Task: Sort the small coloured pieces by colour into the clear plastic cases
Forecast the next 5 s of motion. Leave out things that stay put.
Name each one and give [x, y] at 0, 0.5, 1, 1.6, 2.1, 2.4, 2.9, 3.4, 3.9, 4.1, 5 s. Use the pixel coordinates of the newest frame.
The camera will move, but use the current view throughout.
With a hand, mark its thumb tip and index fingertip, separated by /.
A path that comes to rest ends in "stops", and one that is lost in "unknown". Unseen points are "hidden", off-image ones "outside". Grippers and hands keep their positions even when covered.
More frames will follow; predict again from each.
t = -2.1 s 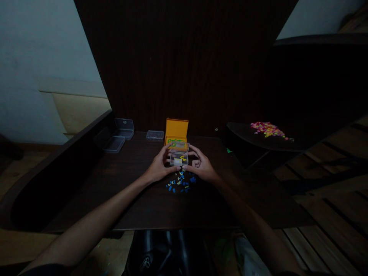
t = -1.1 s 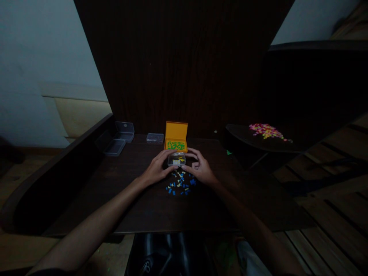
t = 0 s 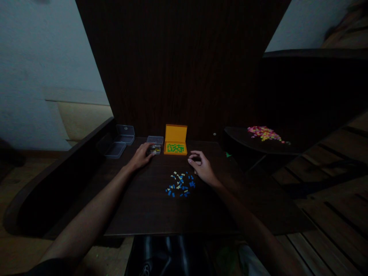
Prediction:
clear plastic case with open hinged lid: [125, 137] [125, 137] [125, 137] [125, 137] [125, 137] [125, 137] [125, 137] [128, 133] [145, 129] [176, 142] [186, 158]
left hand: [154, 154]/[155, 145] [155, 153]/[156, 146] [155, 153]/[158, 148] [153, 154]/[159, 149] [153, 154]/[158, 149] [155, 154]/[156, 145] [134, 145]/[131, 142] [132, 147]/[132, 143] [149, 142]/[151, 142] [173, 157]/[175, 156] [175, 165]/[177, 152]
right hand: [189, 160]/[191, 154] [188, 161]/[190, 156] [188, 162]/[189, 157] [187, 162]/[188, 158] [187, 162]/[187, 158] [187, 162]/[187, 158] [187, 163]/[187, 158] [188, 164]/[187, 159] [187, 162]/[187, 158] [191, 158]/[190, 153] [195, 154]/[191, 156]

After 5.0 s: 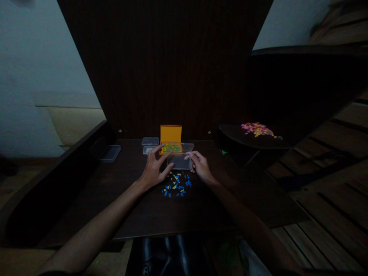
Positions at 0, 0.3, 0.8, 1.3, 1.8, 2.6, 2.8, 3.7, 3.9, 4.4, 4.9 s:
clear plastic case with open hinged lid: [179, 158] [178, 158] [169, 151] stops
left hand: [171, 165]/[172, 152] [172, 165]/[169, 146] [168, 159]/[159, 140] stops
right hand: [190, 153]/[187, 156] [189, 155]/[186, 155] [187, 172]/[186, 171] [188, 184]/[185, 184] [190, 183]/[188, 183] [187, 184]/[186, 184] [187, 182]/[183, 183] [185, 184]/[186, 182] [185, 186]/[185, 183] stops

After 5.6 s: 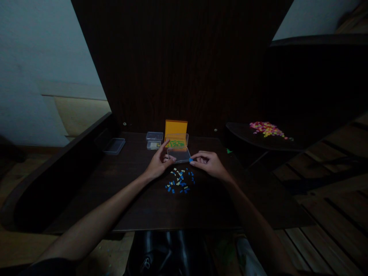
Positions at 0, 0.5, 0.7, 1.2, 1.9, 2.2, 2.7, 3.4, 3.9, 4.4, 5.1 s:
clear plastic case with open hinged lid: [178, 152] [187, 159] [187, 159] [183, 156] [175, 150] [175, 151] [182, 156] [184, 158] [180, 155] [175, 151] [175, 150]
small blue piece: [191, 161] [190, 162] [190, 162] [187, 157] [177, 152] [178, 151] [185, 158] hidden hidden hidden hidden
small blue piece: hidden hidden hidden hidden hidden [183, 174] [191, 159] [190, 161] [188, 157] hidden hidden
left hand: [177, 160]/[169, 140] [185, 169]/[180, 147] [184, 169]/[179, 147] [181, 165]/[175, 144] [174, 156]/[169, 144] [174, 157]/[170, 144] [180, 164]/[178, 148] [182, 167]/[180, 150] [179, 162]/[176, 147] [174, 157]/[169, 143] [174, 157]/[168, 143]
right hand: [191, 162]/[190, 160] [189, 163]/[189, 161] [189, 164]/[189, 161] [193, 157]/[191, 156] [185, 175]/[180, 174] [186, 174]/[183, 174] [191, 160]/[190, 160] [191, 162]/[190, 162] [191, 159]/[188, 157] [187, 175]/[184, 177] [191, 177]/[183, 178]

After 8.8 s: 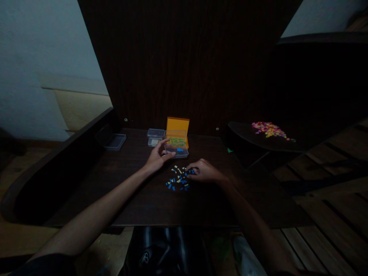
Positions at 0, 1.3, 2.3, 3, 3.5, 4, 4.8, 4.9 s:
clear plastic case with open hinged lid: [176, 149] [184, 155] [187, 157] [177, 149] stops
small blue piece: [186, 175] [190, 159] [190, 160] hidden hidden hidden hidden hidden
left hand: [176, 155]/[170, 140] [183, 164]/[179, 147] [186, 167]/[182, 149] [177, 158]/[173, 141] [175, 158]/[171, 140] stops
right hand: [188, 176]/[186, 172] [191, 160]/[191, 159] [192, 159]/[191, 157] [194, 171]/[191, 170] [192, 170]/[190, 171] [198, 170]/[193, 171] [189, 173]/[189, 173] [189, 173]/[189, 173]

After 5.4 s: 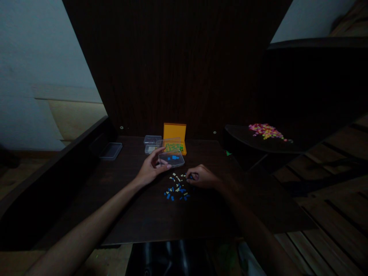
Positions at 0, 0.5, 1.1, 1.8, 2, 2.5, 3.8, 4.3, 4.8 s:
right hand: [189, 181]/[187, 179] [187, 181]/[186, 180] [188, 178]/[188, 178] [190, 175]/[187, 173] [188, 174]/[186, 174] [193, 168]/[192, 169] [193, 177]/[192, 174] [195, 174]/[193, 176] [195, 178]/[192, 176]

